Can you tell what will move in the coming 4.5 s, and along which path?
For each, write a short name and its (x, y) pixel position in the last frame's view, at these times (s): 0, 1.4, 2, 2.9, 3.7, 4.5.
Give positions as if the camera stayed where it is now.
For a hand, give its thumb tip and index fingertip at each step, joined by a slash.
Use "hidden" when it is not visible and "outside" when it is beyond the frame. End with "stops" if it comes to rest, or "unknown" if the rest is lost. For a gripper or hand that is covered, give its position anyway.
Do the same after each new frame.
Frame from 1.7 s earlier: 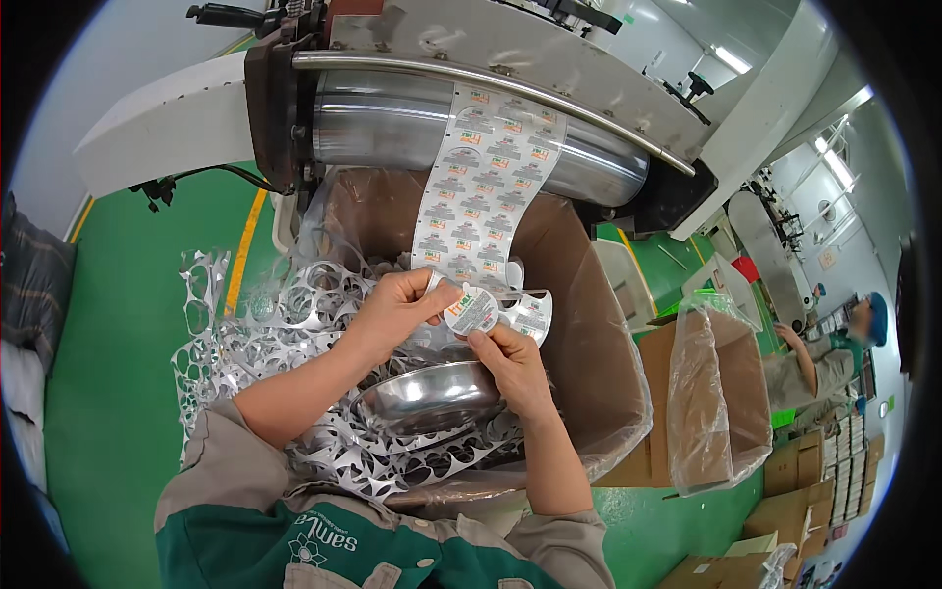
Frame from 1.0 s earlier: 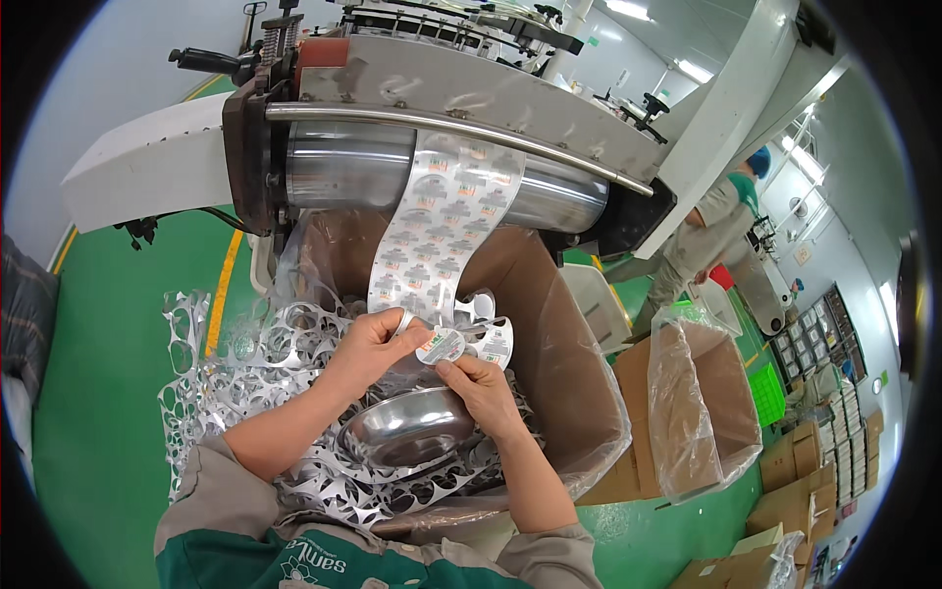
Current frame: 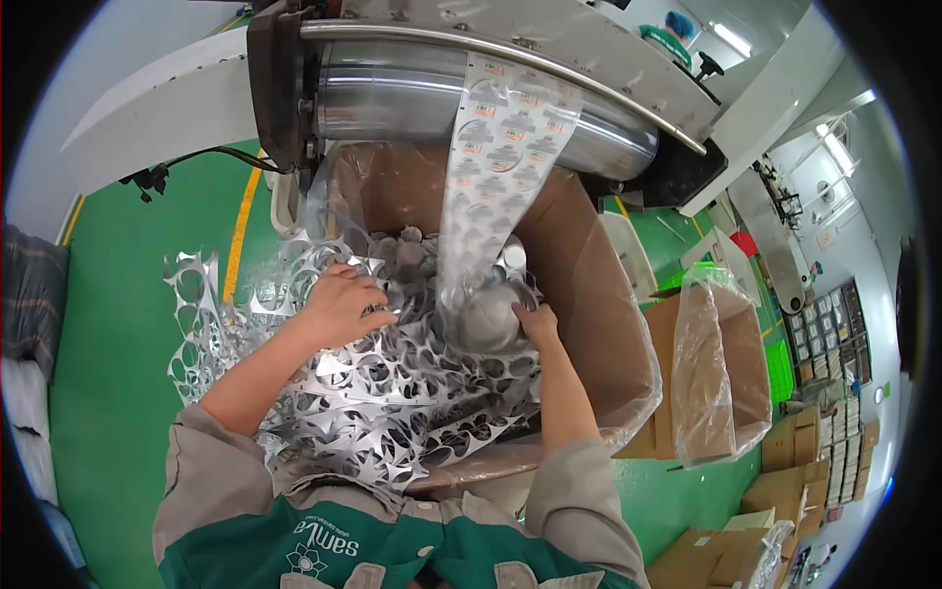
stainless steel bowl: (490, 317) (453, 331) (497, 286) (488, 370) (509, 341) (500, 277)
perforated foil scrap web: (361, 380) (342, 362) (359, 386) (364, 369) (390, 386) (354, 376)
left hand: (391, 323)/(377, 306) (287, 253)/(305, 230) (349, 357)/(336, 342) (251, 390)/(269, 376) (376, 352)/(391, 313) (289, 266)/(302, 222)
right hand: (517, 294)/(532, 294) (517, 295)/(495, 291) (564, 277)/(539, 264) (494, 352)/(499, 328) (506, 316)/(518, 297) (592, 280)/(557, 245)

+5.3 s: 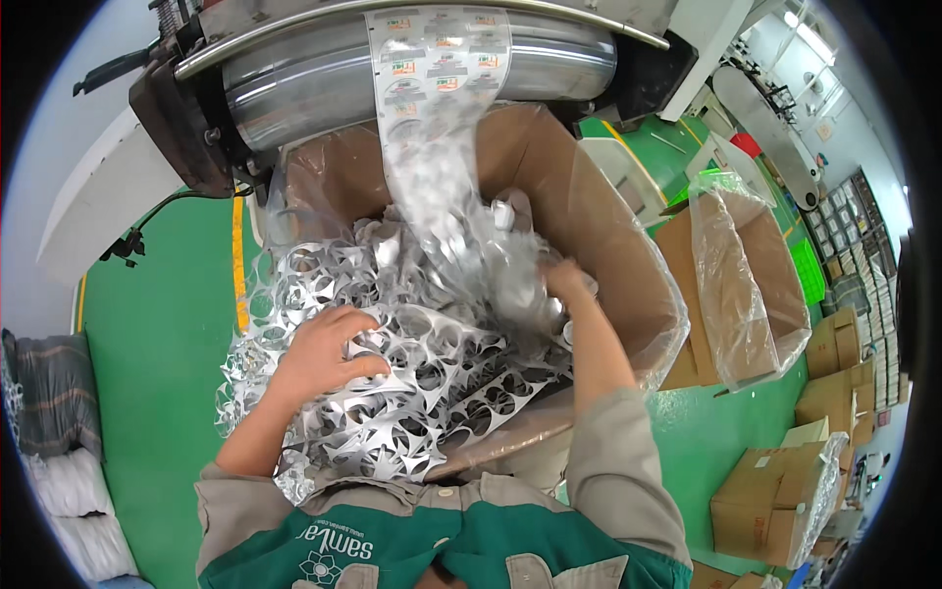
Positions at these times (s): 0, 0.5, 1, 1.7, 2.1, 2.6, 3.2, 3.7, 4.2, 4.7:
stainless steel bowl: (523, 294) (478, 168) (537, 264) (531, 278) (510, 313) (528, 213) (527, 343) (453, 305) (475, 280) (532, 318)
printed foil strip: (437, 96) (437, 96) (437, 96) (437, 96) (437, 96) (435, 67) (452, 104) stops
perforated foil scrap web: (383, 368) (365, 361) (375, 378) (365, 365) (348, 342) (374, 355) (374, 355) (364, 369) (317, 360) (350, 362)
left hand: (385, 368)/(373, 331) (394, 362)/(377, 341) (366, 341)/(368, 322) (253, 245)/(264, 226) (219, 217)/(232, 198) (396, 218)/(387, 190) (418, 405)/(434, 353) (247, 459)/(258, 431) (133, 296)/(141, 264) (219, 267)/(224, 230)
right hand: (535, 266)/(543, 276) (573, 172)/(532, 162) (549, 242)/(563, 235) (543, 247)/(539, 246) (502, 297)/(520, 275) (597, 204)/(587, 190) (525, 315)/(544, 306) (499, 265)/(490, 262) (557, 245)/(520, 226) (524, 299)/(535, 274)

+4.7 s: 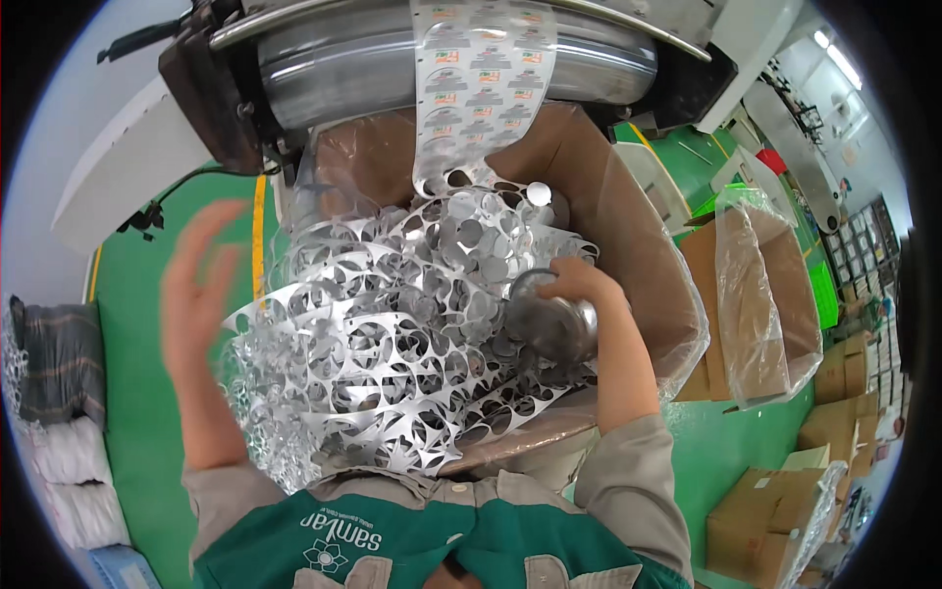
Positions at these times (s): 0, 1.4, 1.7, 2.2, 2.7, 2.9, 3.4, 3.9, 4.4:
stainless steel bowl: (549, 317) (529, 216) (514, 304) (552, 272) (543, 334) (552, 331) (501, 230) (559, 275) (623, 136)
printed foil strip: (478, 88) (478, 88) (478, 88) (467, 80) (475, 73) (472, 79) (487, 63) (453, 79) (464, 93)
perforated foil scrap web: (368, 353) (421, 372) (412, 359) (449, 370) stops
left hand: (235, 250)/(242, 211) (369, 352)/(392, 341) (263, 344)/(288, 328) (428, 168)/(420, 166) (438, 263)/(434, 244) (449, 194)/(432, 185) (484, 305)/(454, 312) (448, 198)/(436, 168) (470, 246)/(472, 233)
right hand: (543, 297)/(554, 272) (637, 213)/(607, 189) (536, 260)/(538, 260) (572, 253)/(576, 240) (542, 298)/(560, 299) (541, 311)/(557, 300) (547, 217)/(552, 227) (565, 252)/(583, 233) (711, 203)/(680, 168)

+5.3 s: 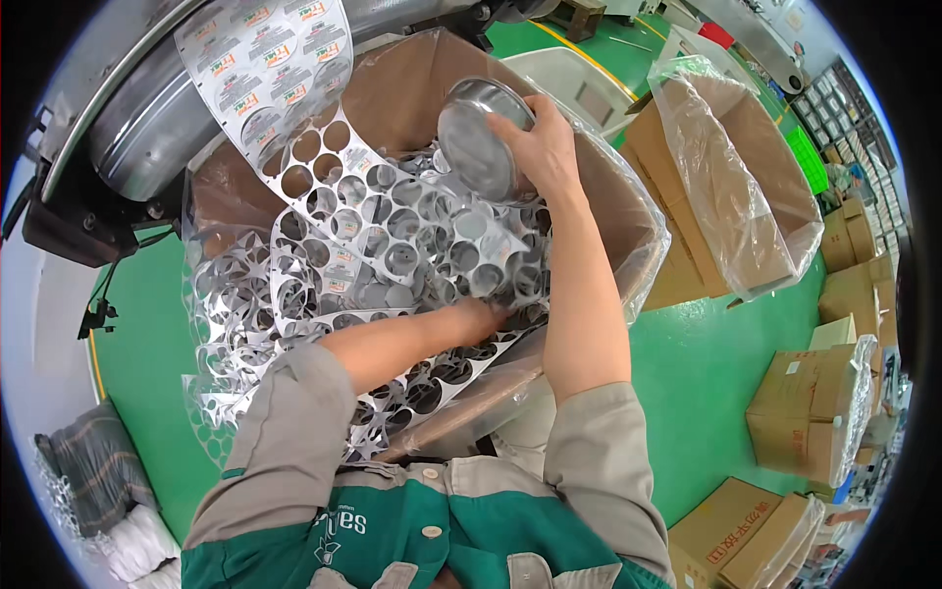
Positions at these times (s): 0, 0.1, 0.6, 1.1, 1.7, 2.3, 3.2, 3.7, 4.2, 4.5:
stainless steel bowl: (487, 140) (485, 132) (479, 118) (422, 155) (397, 225) (383, 133) (495, 218) (543, 237) (430, 217) (447, 200)
perforated foil scrap web: (353, 294) (345, 293) (346, 297) (319, 367) (305, 374) (337, 339) (297, 343) (271, 354) (310, 353) (321, 374)
left hand: (480, 329)/(507, 310) (466, 332)/(479, 322) (472, 322)/(491, 314) (295, 329)/(318, 320) (245, 297)/(240, 304) (300, 317)/(278, 308) (143, 406)/(156, 417) (52, 462)/(59, 460) (112, 399)/(114, 431) (123, 455)/(125, 475)
right hand: (496, 121)/(524, 111) (502, 112)/(530, 106) (533, 97)/(542, 99) (510, 116)/(476, 117) (457, 153)/(441, 161) (454, 120)/(436, 129) (484, 182)/(497, 155) (489, 232)/(498, 213) (444, 187)/(468, 179) (447, 171)/(459, 155)

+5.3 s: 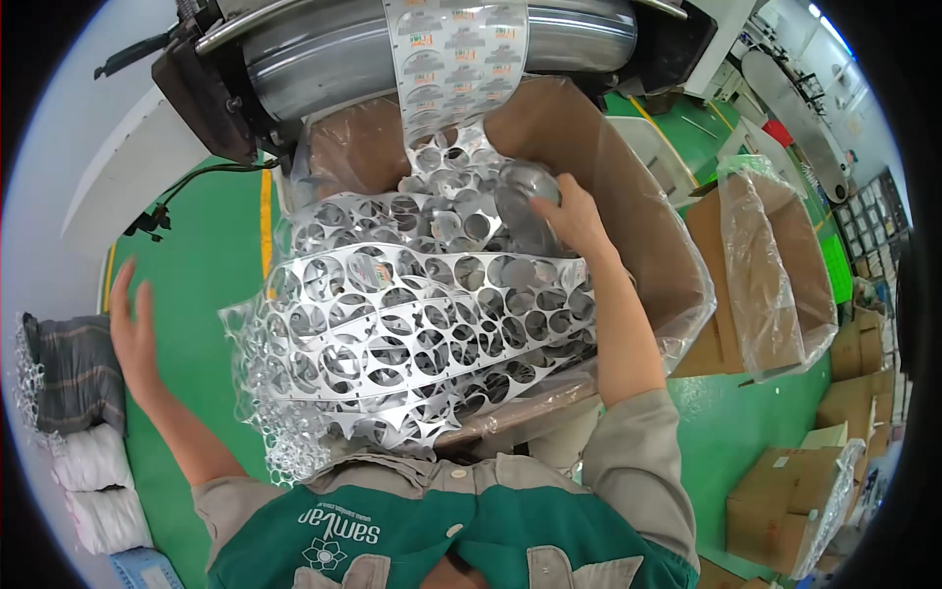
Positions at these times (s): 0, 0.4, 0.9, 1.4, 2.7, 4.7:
stainless steel bowl: (533, 211) (471, 290) (460, 191) (497, 175) (517, 263) (507, 169)
perforated foil scrap web: (397, 324) (361, 332) (363, 338) (381, 331) (399, 323) (425, 333)
left hand: (150, 304)/(138, 272) (336, 303)/(299, 217) (325, 290)/(304, 236) (333, 271)/(333, 251) (368, 410)/(395, 397) (453, 261)/(449, 259)
right hand: (537, 204)/(557, 193) (537, 244)/(525, 229) (537, 176)/(512, 175) (577, 163)/(549, 152) (527, 254)/(540, 230) (572, 169)/(554, 181)

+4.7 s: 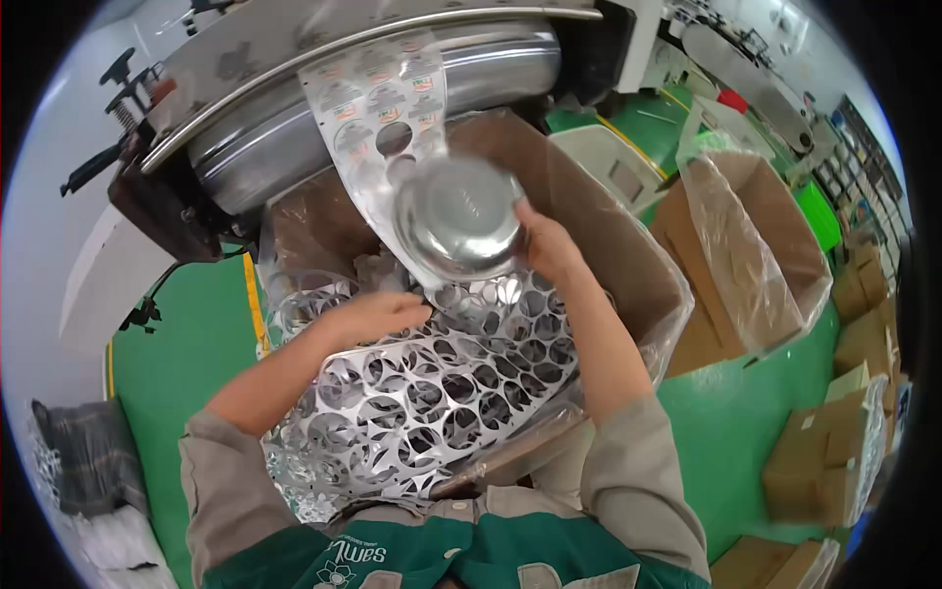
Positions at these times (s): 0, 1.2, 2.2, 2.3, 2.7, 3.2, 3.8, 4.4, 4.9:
stainless steel bowl: (459, 218) (524, 330) (519, 298) (524, 284) (468, 228) (445, 252) (475, 230) (486, 242) (524, 321)
perforated foil scrap web: (412, 390) (405, 395) (398, 378) (398, 378) (375, 386) (355, 393) (379, 396) (411, 377) (351, 370)
left hand: (423, 319)/(422, 316) (395, 293)/(393, 269) (464, 443)/(480, 406) (458, 446)/(496, 387) (280, 368)/(316, 358) (232, 369)/(243, 369) (333, 398)/(346, 382) (365, 360)/(357, 315) (208, 351)/(216, 330)
right hand: (522, 204)/(508, 219) (517, 307)/(529, 297) (506, 280)/(522, 253) (508, 265)/(528, 236) (561, 192)/(528, 190) (513, 216)/(499, 201) (544, 193)/(526, 193) (508, 242)/(521, 226) (514, 294)/(524, 270)

